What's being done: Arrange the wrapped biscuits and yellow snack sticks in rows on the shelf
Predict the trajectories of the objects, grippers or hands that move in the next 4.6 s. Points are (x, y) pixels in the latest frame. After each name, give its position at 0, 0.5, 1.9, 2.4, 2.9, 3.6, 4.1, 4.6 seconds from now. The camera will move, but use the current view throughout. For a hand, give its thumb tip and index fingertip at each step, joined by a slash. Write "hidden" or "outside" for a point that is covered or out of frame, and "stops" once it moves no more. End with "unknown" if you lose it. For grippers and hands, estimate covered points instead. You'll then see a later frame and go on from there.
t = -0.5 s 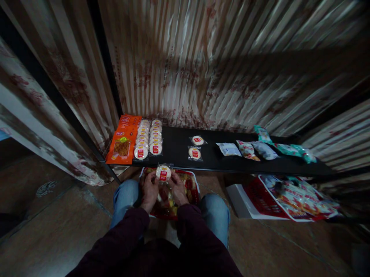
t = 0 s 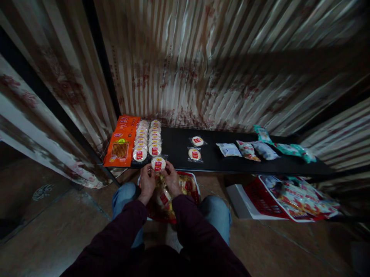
round wrapped biscuit with red label: (158, 164) (156, 158) stops
round wrapped biscuit with red label: (164, 199) (164, 199) (164, 199) (164, 199) (164, 199) (164, 199) (164, 199) (161, 206)
left hand: (152, 171)/(152, 166) (152, 167)/(152, 157) (154, 168)/(157, 158) (156, 167)/(157, 157) (155, 171)/(157, 159) (155, 178)/(157, 165) (165, 203)/(167, 193) (167, 211)/(163, 195)
right hand: (162, 169)/(164, 161) (161, 162)/(161, 155) (160, 158)/(162, 152) (160, 158)/(163, 152) (164, 166)/(166, 156) (174, 185)/(171, 178) (180, 200)/(181, 195) (169, 198)/(171, 192)

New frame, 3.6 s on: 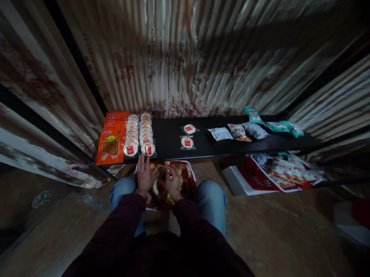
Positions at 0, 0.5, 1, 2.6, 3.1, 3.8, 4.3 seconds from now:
round wrapped biscuit with red label: (162, 190) (162, 190) (161, 195) (149, 175) (158, 176) (159, 182) (157, 180)
round wrapped biscuit with red label: hidden (172, 179) hidden (162, 174) (172, 174) stops
left hand: (149, 170)/(150, 157) (163, 192)/(164, 183) (165, 199)/(159, 185) (154, 176)/(148, 164) (164, 185)/(166, 177) (161, 184)/(162, 173) (161, 184)/(160, 174)
right hand: (169, 174)/(166, 168) (177, 187)/(178, 182) (167, 187)/(168, 181) (163, 180)/(167, 170) (183, 176)/(187, 168) (179, 176)/(184, 167) (170, 181)/(171, 170)

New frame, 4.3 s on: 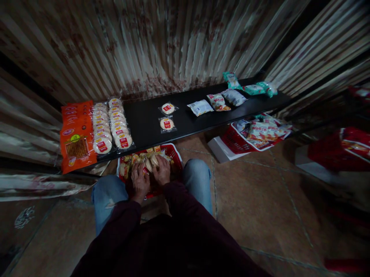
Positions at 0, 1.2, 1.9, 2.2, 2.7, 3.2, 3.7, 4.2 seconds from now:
round wrapped biscuit with red label: (154, 161) (149, 165) hidden hidden hidden hidden hidden (147, 167)
bunch of wrapped yellow snack sticks: (149, 164) (147, 167) (160, 160) (155, 165) (151, 166) (154, 166) (155, 165) (155, 163)
left hand: (146, 174)/(144, 164) (145, 171)/(138, 164) (153, 169)/(157, 163) (140, 170)/(142, 166) (128, 175)/(122, 166) (135, 173)/(134, 167) (154, 180)/(151, 168) (142, 182)/(139, 174)
right hand: (155, 168)/(155, 157) (145, 178)/(151, 164) (158, 167)/(167, 155) (157, 170)/(163, 158) (156, 173)/(162, 159) (157, 172)/(163, 160) (159, 169)/(165, 157) (154, 170)/(162, 157)

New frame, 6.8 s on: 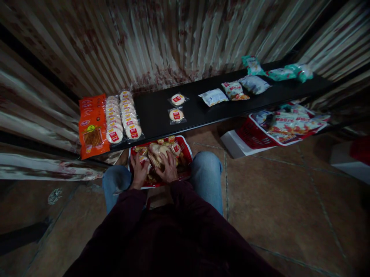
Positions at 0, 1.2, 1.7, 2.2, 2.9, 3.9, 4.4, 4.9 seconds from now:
round wrapped biscuit with red label: (142, 160) (146, 166) (148, 168) (148, 169) (150, 169) (154, 168) (158, 160) (158, 157)
left hand: (147, 161)/(141, 152) (148, 169)/(142, 158) (152, 167)/(151, 162) (148, 167)/(147, 164) (145, 166)/(147, 164) (149, 162)/(150, 160) (154, 164)/(153, 160) (154, 160)/(153, 158)
right hand: (158, 167)/(161, 153) (168, 160)/(173, 151) (164, 165)/(168, 155) (165, 164)/(169, 155) (162, 171)/(163, 160) (160, 171)/(162, 161) (164, 162)/(164, 157) (163, 160)/(162, 155)

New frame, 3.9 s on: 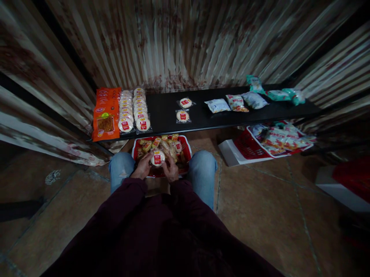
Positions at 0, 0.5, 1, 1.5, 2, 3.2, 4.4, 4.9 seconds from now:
round wrapped biscuit with red label: (157, 158) (162, 153) (163, 150) (160, 150) (159, 147) (161, 145) (167, 130) (167, 120)
left hand: (154, 152)/(154, 152) (158, 155)/(158, 152) (159, 152)/(158, 149) (158, 153)/(155, 151) (158, 151)/(156, 149) (156, 145)/(159, 144) (162, 136)/(161, 133) (161, 126)/(161, 121)
right hand: (163, 162)/(165, 154) (167, 155)/(167, 152) (167, 152)/(166, 149) (164, 152)/(164, 148) (162, 151)/(163, 145) (162, 154)/(164, 146) unknown

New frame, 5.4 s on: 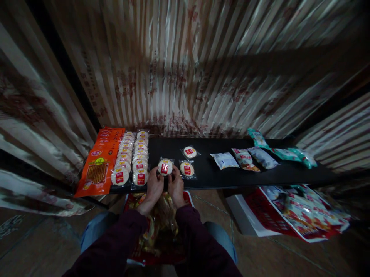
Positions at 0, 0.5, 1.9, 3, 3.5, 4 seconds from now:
round wrapped biscuit with red label: (165, 167) (164, 156) (157, 137) stops
left hand: (163, 176)/(161, 169) (162, 164)/(162, 158) (160, 144)/(162, 143) (160, 141)/(162, 141) (161, 141)/(163, 138) (165, 152)/(168, 152)
right hand: (171, 175)/(172, 166) (169, 164)/(170, 156) (163, 144)/(163, 139) (160, 142)/(159, 137) (160, 142)/(160, 138) (164, 153)/(160, 150)

